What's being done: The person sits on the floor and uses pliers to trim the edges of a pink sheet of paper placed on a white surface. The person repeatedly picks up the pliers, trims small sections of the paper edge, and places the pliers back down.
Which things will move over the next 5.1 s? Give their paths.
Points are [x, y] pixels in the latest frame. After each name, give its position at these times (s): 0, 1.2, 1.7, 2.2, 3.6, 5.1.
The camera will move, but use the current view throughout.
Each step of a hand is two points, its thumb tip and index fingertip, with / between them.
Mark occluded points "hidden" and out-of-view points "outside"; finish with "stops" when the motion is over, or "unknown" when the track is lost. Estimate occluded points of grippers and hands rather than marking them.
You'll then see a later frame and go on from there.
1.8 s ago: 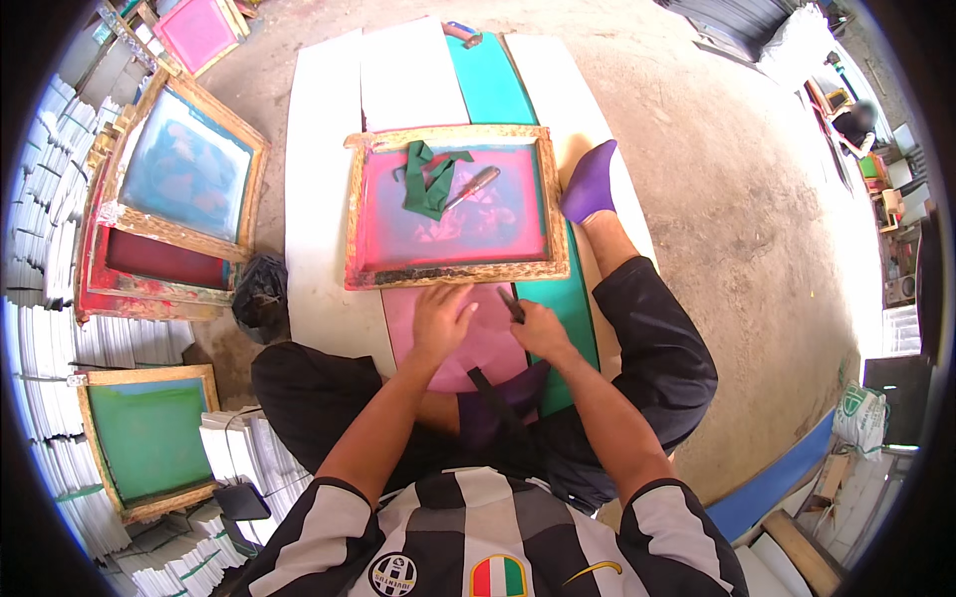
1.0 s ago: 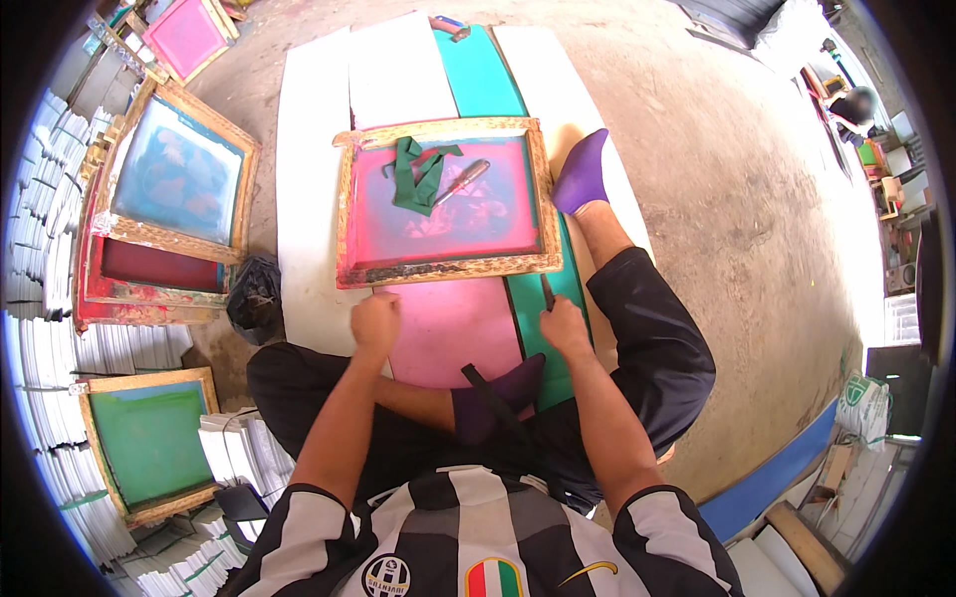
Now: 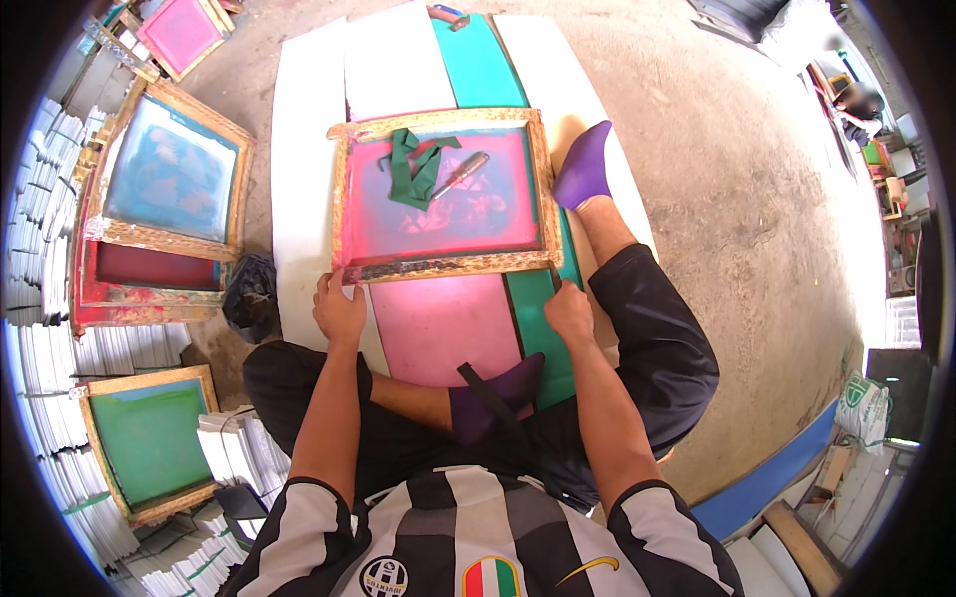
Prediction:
black-handled pliers: [559, 285] [556, 292] [560, 293] [559, 281] [559, 293] [527, 296]
left hand: [355, 287]/[339, 269] [362, 286]/[344, 264] [365, 286]/[345, 264] [368, 285]/[346, 265] [363, 281]/[343, 266] [341, 296]/[337, 299]
right hand: [557, 295]/[563, 292] [545, 296]/[546, 294] [549, 296]/[553, 293] [556, 292]/[563, 287] [549, 300]/[548, 298] [519, 305]/[520, 304]

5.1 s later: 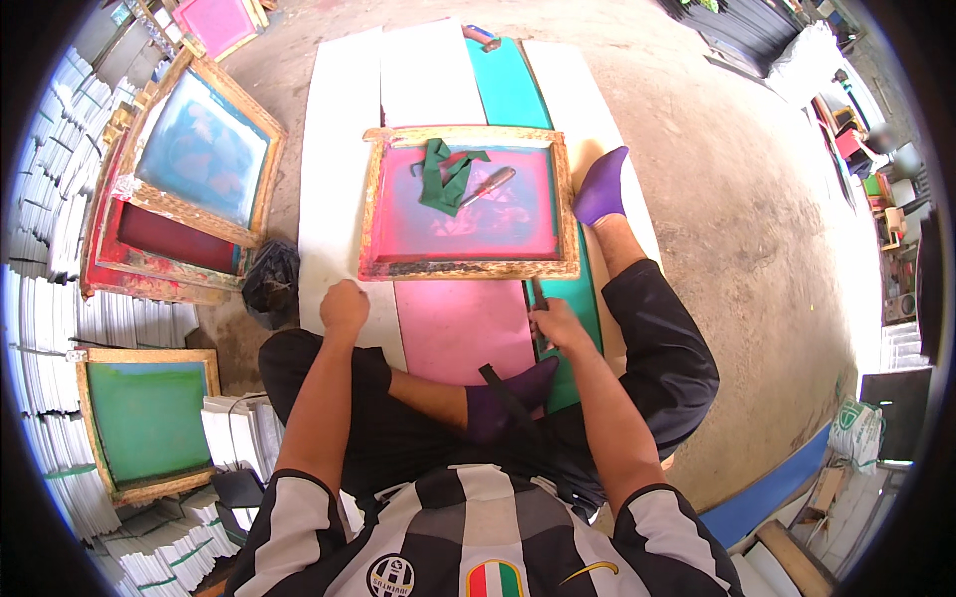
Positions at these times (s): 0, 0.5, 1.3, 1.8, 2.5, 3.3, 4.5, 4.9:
black-handled pliers: [541, 304] [579, 292] [580, 289] [573, 294] [525, 305] [550, 307] [571, 291] [568, 296]
left hand: [361, 293]/[355, 296] [349, 293]/[340, 298] [362, 283]/[355, 290] [378, 274]/[370, 282] [477, 293]/[477, 281] [427, 301]/[427, 299] [364, 292]/[350, 300] [364, 287]/[352, 295]
right hand: [533, 312]/[533, 312] [577, 296]/[590, 284] [576, 296]/[585, 291] [573, 301]/[575, 295] [524, 319]/[524, 314] [542, 320]/[543, 315] [572, 302]/[571, 301] [561, 305]/[561, 307]

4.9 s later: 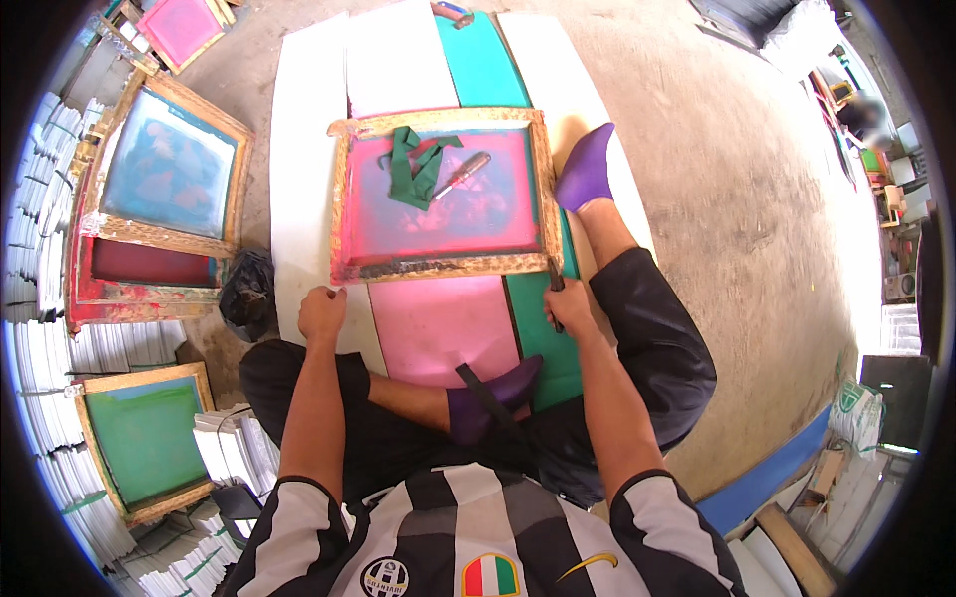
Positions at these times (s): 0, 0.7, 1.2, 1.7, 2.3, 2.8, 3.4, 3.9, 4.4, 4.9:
black-handled pliers: [556, 287] [479, 321] [472, 316] [457, 319] [474, 329] stops
screwdriver with reddish handle: [465, 173] [465, 173] [465, 173] [465, 173] [477, 182] [565, 251] [572, 278] stops
left hand: [343, 288]/[332, 296] [458, 296]/[453, 297] [370, 290]/[362, 297] [366, 279]/[351, 265] [390, 280]/[375, 266] stops
right hand: [549, 295]/[549, 297] [477, 340]/[473, 338] [471, 332]/[480, 316] [458, 304]/[467, 289] [471, 195]/[465, 183] [564, 256]/[565, 249] [571, 283]/[571, 276] stops

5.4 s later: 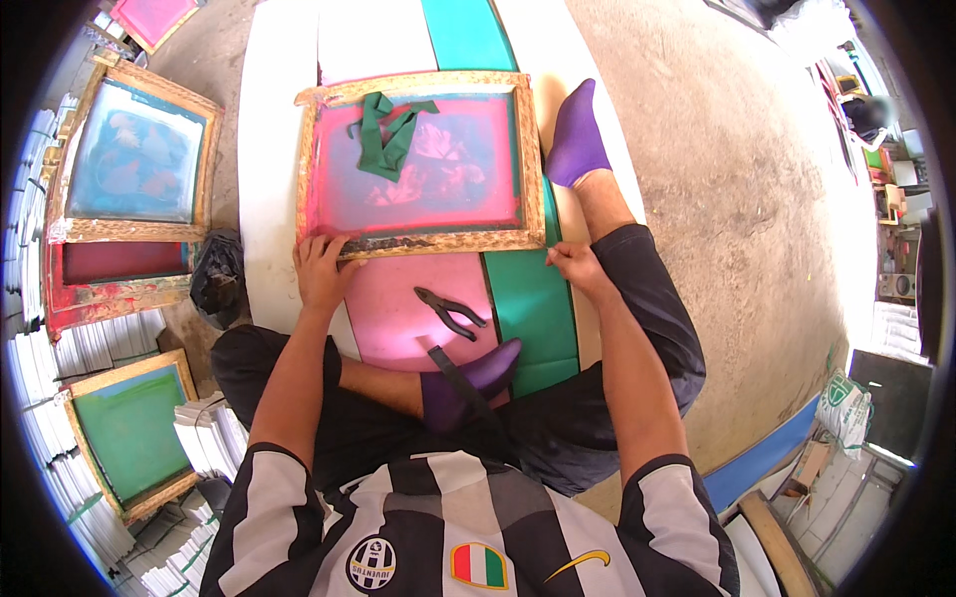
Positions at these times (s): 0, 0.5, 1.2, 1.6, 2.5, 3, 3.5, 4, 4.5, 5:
black-handled pliers: [448, 310] [448, 310] [448, 310] [448, 310] [447, 305] [542, 270] [543, 269] [544, 261] stops
screwdriver with reddish handle: [556, 254] [555, 253] [559, 268] [480, 218] [443, 220] stops
right hand: [548, 252]/[549, 261] [549, 252]/[552, 254] [550, 258]/[550, 275] [490, 227]/[485, 214] [452, 318]/[461, 299] [530, 270]/[542, 272] [539, 269]/[552, 272] [544, 265]/[551, 263] [538, 265]/[541, 274] [533, 263]/[533, 274]

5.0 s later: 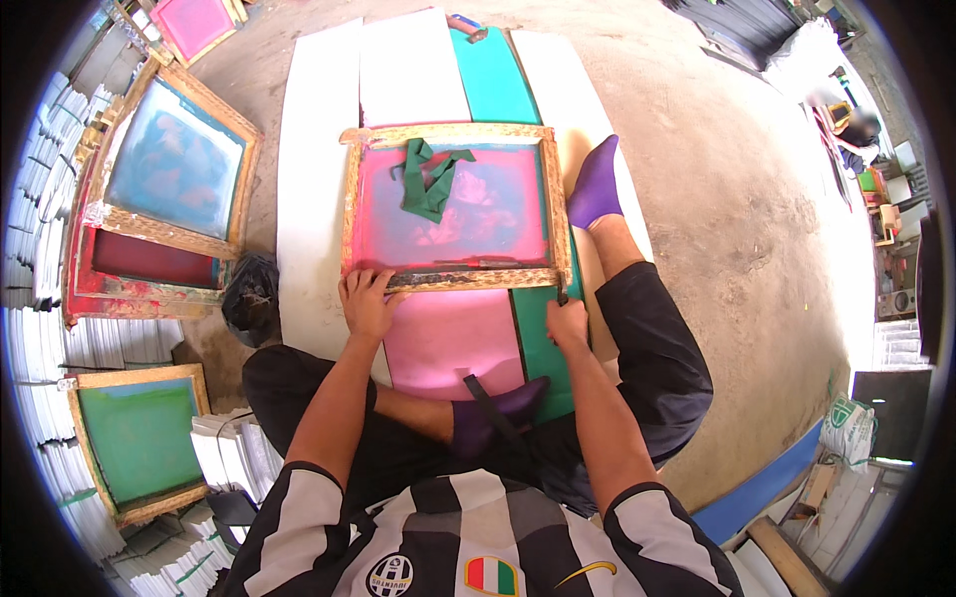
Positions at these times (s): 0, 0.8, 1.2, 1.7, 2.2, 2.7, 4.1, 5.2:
black-handled pliers: [563, 298] [457, 352] [449, 351] [445, 344] [542, 306] [561, 310] [562, 304] [555, 313]
left hand: [402, 296]/[391, 271] [431, 308]/[437, 317] [423, 308]/[428, 315] [330, 295]/[338, 299] [375, 295]/[362, 279] [403, 307]/[395, 277] stops
right hand: [555, 303]/[554, 314] [445, 356]/[451, 362] [439, 357]/[441, 358] [439, 352]/[437, 348] [538, 316]/[540, 316] [560, 317]/[564, 316] [566, 315]/[568, 316] [542, 321]/[545, 317]

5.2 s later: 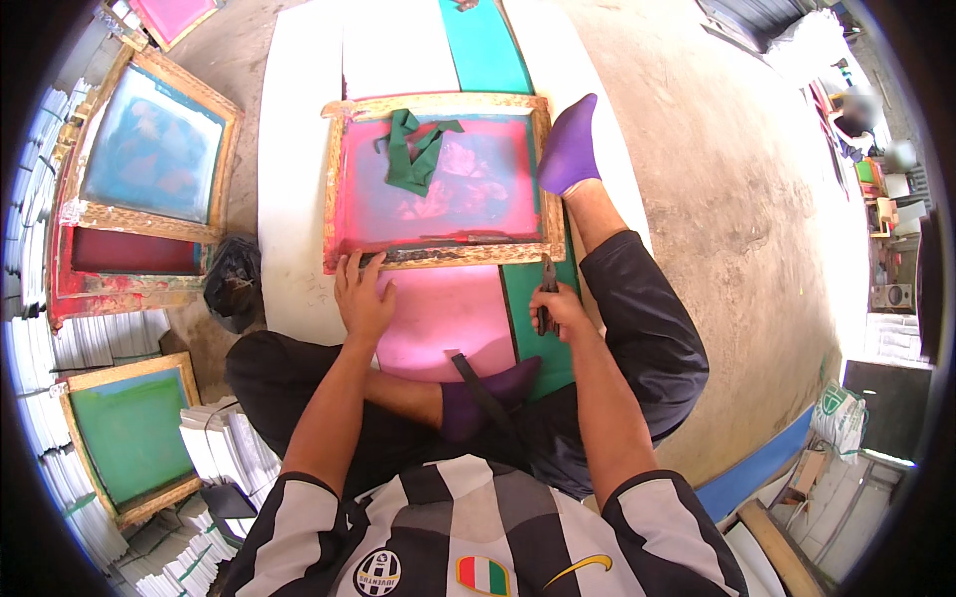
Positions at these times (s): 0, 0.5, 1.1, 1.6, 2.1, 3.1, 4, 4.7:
black-handled pliers: [547, 291] [493, 310] [510, 298] [553, 282] [554, 274] [492, 301] [511, 291] [551, 276]
left hand: [390, 283]/[382, 255] [457, 288]/[455, 275] [393, 280]/[388, 280] [318, 283]/[308, 285] [327, 276]/[320, 269] [396, 282]/[392, 269] [347, 270]/[341, 276] [304, 280]/[297, 282]
right hand: [533, 299]/[537, 294] [485, 327]/[484, 324] [502, 310]/[502, 303] [555, 290]/[555, 288] [555, 288]/[555, 283] [481, 318]/[482, 310] [501, 300]/[502, 292] [547, 287]/[544, 292]

